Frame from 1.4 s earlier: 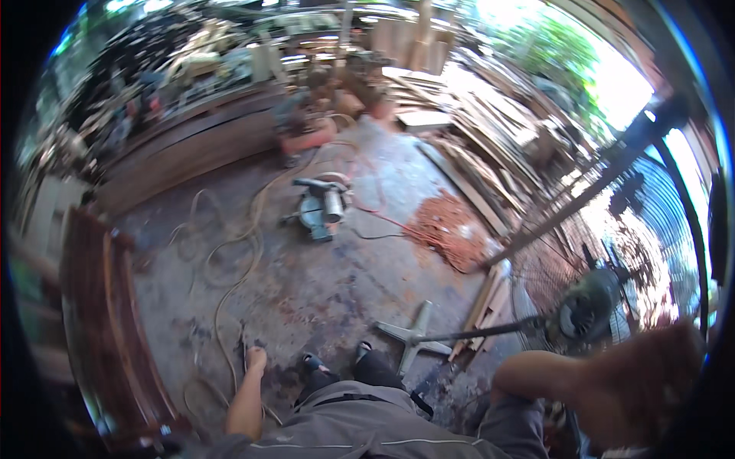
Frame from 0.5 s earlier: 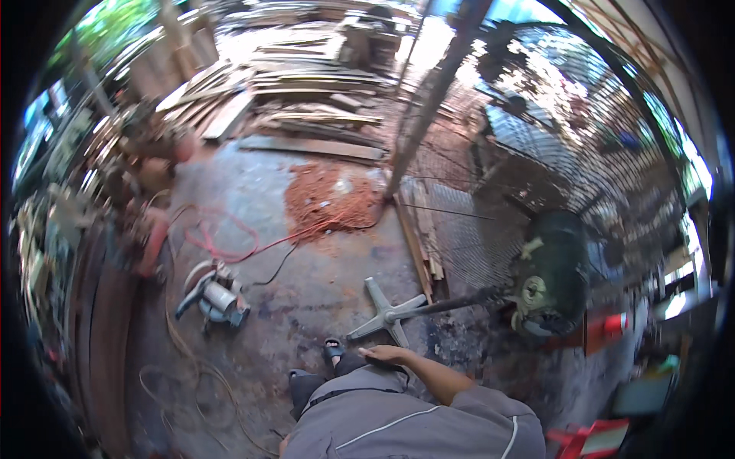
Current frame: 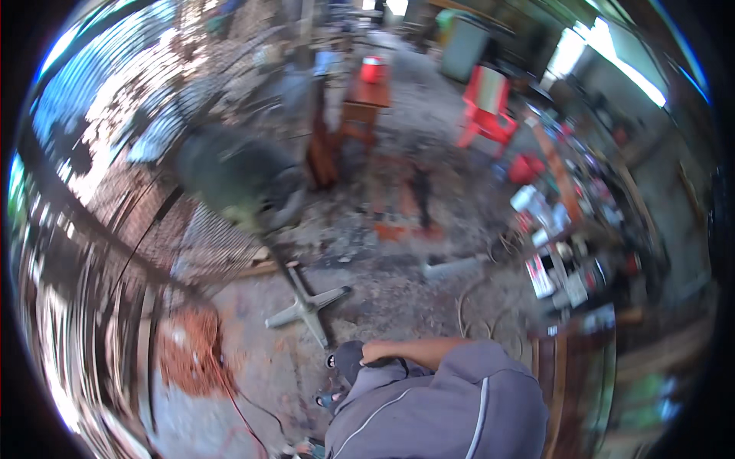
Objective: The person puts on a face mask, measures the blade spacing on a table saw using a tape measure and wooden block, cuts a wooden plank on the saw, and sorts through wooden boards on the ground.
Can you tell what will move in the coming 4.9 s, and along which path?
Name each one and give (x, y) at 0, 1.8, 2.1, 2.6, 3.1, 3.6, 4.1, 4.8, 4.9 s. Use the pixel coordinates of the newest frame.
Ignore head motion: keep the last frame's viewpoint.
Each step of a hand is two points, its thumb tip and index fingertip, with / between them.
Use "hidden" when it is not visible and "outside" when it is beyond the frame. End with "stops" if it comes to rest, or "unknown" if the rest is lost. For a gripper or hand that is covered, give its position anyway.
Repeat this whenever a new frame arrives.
white face mask: hidden (575, 173) (575, 173) (575, 173) (573, 172) (569, 161) (535, 135) (503, 148) (496, 153)
left hand: (308, 416)/(309, 414) (422, 195)/(417, 202) (440, 191)/(437, 199) (503, 154)/(500, 160) (529, 153)/(527, 155) (549, 151)/(548, 153) (543, 145)/(532, 133) (506, 157)/(501, 156) (500, 162)/(492, 167)
right hand: (359, 366)/(369, 357) (523, 219)/(518, 229) (524, 201)/(520, 211) (542, 175)/(539, 183) (573, 176)/(575, 179) (574, 162)/(575, 162) (541, 135)/(539, 135) (506, 150)/(506, 155) (499, 153)/(496, 154)

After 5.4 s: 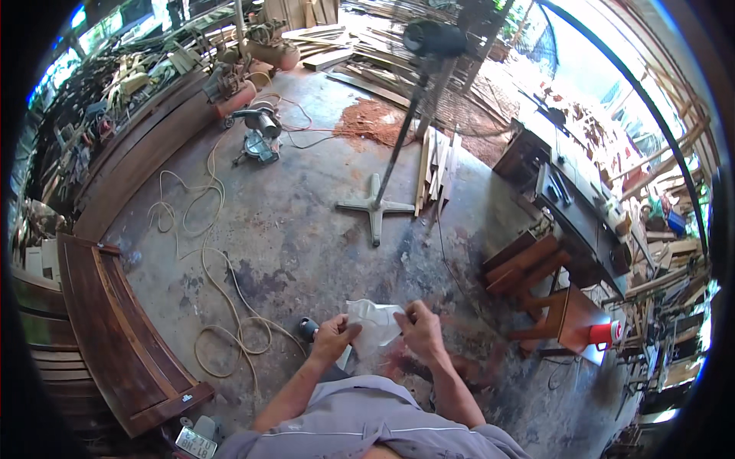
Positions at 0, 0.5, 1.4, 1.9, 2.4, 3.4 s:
white face mask: (372, 322) (306, 278) (320, 149) (306, 102) (319, 55) (368, 23)
left hand: (358, 327)/(358, 320) (251, 195)/(283, 192) (347, 47)/(355, 44) (322, 73)/(332, 71) (312, 52)/(314, 51) (360, 25)/(361, 25)
right hand: (398, 314)/(408, 316) (314, 264)/(324, 263) (312, 182)/(311, 180) (318, 100)/(323, 96) (329, 58)/(332, 58) (375, 22)/(377, 21)

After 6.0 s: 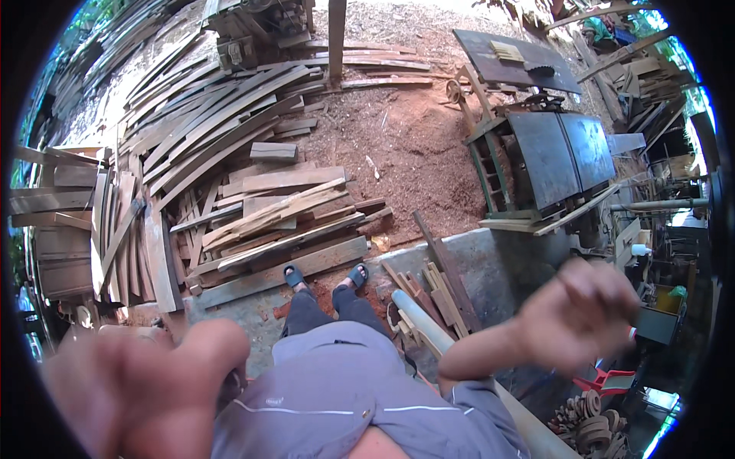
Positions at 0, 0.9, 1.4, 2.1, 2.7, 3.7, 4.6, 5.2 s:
right hand: (615, 327)/(608, 300) (409, 274)/(406, 279) (427, 271)/(425, 273) (426, 212)/(422, 213) (452, 196)/(449, 196) (521, 233)/(521, 232) stops

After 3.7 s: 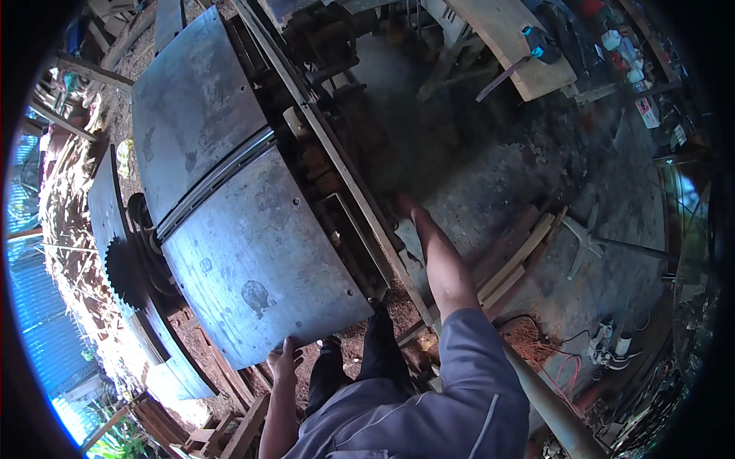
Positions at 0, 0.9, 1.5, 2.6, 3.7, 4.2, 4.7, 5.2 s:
long narrow wooden plank: hidden hidden hidden (202, 427) (202, 427) (206, 409) (201, 405) (148, 399)
left hand: (289, 336)/(293, 345) (285, 340)/(288, 350) (288, 338)/(293, 344) (303, 392)/(301, 388) (261, 388)/(257, 389) (253, 381)/(249, 380) (245, 376)/(240, 375) (184, 382)/(185, 375)
right hand: (392, 202)/(389, 195) (392, 204)/(389, 201) (396, 227)/(397, 228) (241, 408)/(241, 405) (174, 379)/(174, 375) unknown

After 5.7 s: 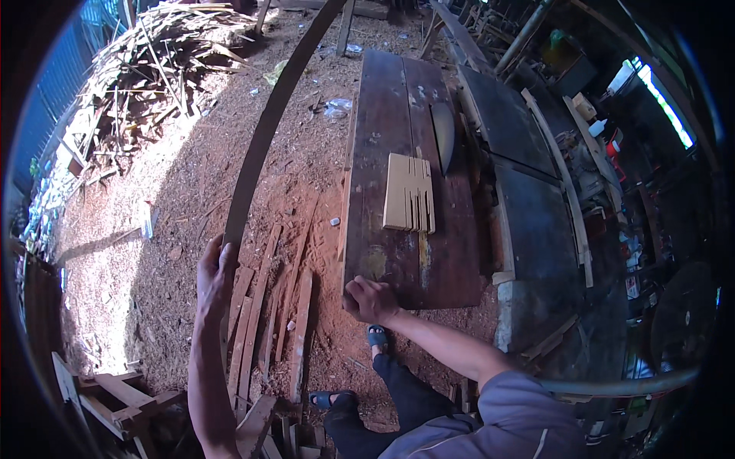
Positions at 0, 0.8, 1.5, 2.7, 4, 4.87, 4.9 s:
slotted wooden block: (409, 193) (408, 189) (411, 212) (464, 272) (457, 256) (463, 248) (465, 248)
long narrow wooden plank: (249, 178) (366, 179) (680, 312) (513, 300) (484, 374) (156, 287) (155, 280)
left hand: (232, 244)/(232, 235) (287, 319)/(292, 314) (375, 428)/(351, 414) (444, 430)/(414, 416) (419, 446)/(397, 432) (224, 316)/(188, 303) (219, 313)/(182, 298)
right hand: (348, 296)/(354, 291) (375, 224)/(392, 199) (385, 247)/(421, 223) (482, 293)/(481, 292) (464, 281)/(480, 270) (475, 271)/(480, 273) (475, 270)/(480, 273)

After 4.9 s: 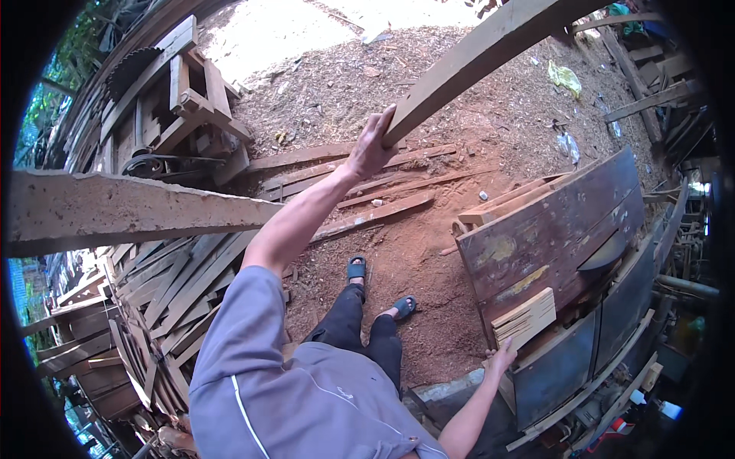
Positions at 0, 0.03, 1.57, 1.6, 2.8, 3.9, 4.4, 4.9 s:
slotted wooden block: (525, 318) (525, 319) (491, 381) (493, 383) (535, 385) (552, 404) (544, 393) (538, 365)
blue and black tape measure: hidden hidden outside outside (580, 453) outside (532, 376) (573, 270)
left hand: (394, 146)/(393, 110) (394, 140)/(393, 103) (476, 383)/(478, 378) (479, 388)/(481, 383) (518, 390)/(525, 376) (485, 425)/(480, 409) (484, 322)/(479, 320) (524, 237)/(530, 239)
right hand: (511, 337)/(508, 343) (512, 337)/(508, 343) (478, 391)/(467, 385) (479, 395)/(467, 391) (573, 447)/(573, 452) (470, 424)/(478, 411) (523, 387)/(536, 399) (505, 364)/(527, 374)

